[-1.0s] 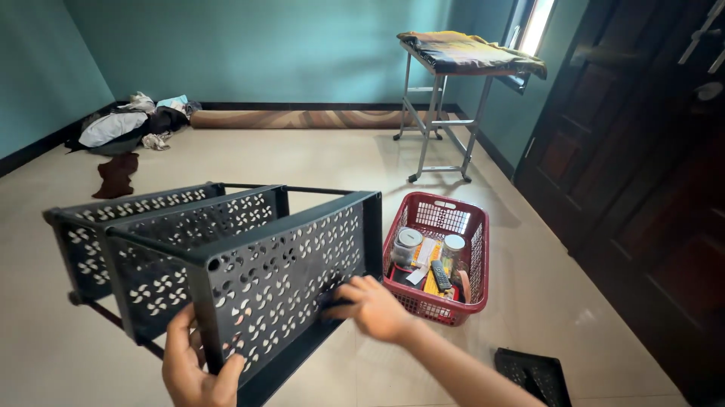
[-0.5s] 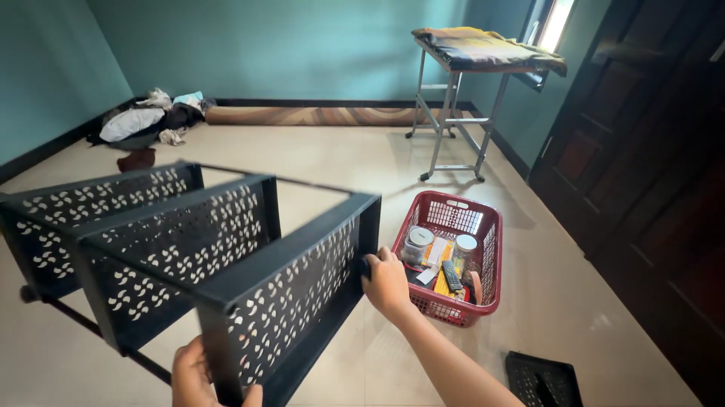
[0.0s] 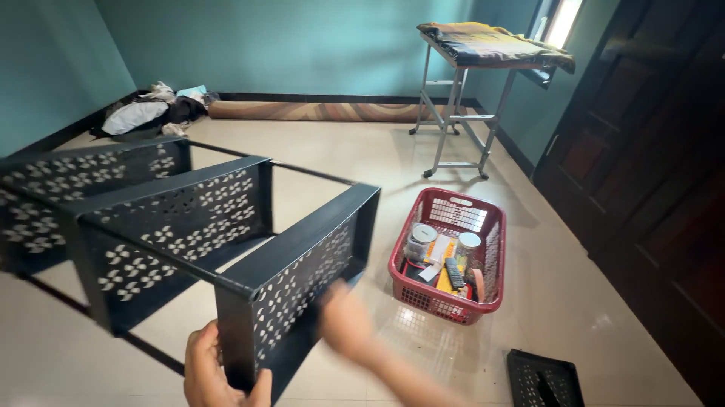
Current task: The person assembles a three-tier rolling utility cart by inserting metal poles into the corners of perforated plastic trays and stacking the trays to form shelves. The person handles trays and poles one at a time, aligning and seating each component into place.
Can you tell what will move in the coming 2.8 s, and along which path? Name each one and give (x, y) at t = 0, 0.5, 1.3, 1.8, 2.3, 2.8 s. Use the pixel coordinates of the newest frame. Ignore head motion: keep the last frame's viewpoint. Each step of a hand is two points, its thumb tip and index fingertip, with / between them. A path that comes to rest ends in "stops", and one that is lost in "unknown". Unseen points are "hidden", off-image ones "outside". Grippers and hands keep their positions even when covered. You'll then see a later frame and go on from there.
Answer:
black three-tier plastic cart: (198, 254) (194, 265) (284, 348) (267, 345) (238, 315) (203, 245)
small dark wiping cloth: (322, 301) (400, 375) hidden hidden (315, 261) (344, 305)
left hand: (257, 368)/(216, 327) (205, 345)/(158, 311) (259, 325)/(235, 311) (260, 365)/(245, 356) (269, 375)/(250, 353) (259, 367)/(220, 328)
right hand: (326, 322)/(325, 309) (391, 349)/(398, 346) (391, 396)/(389, 384) (407, 372)/(405, 358) (326, 295)/(310, 269) (341, 338)/(339, 318)

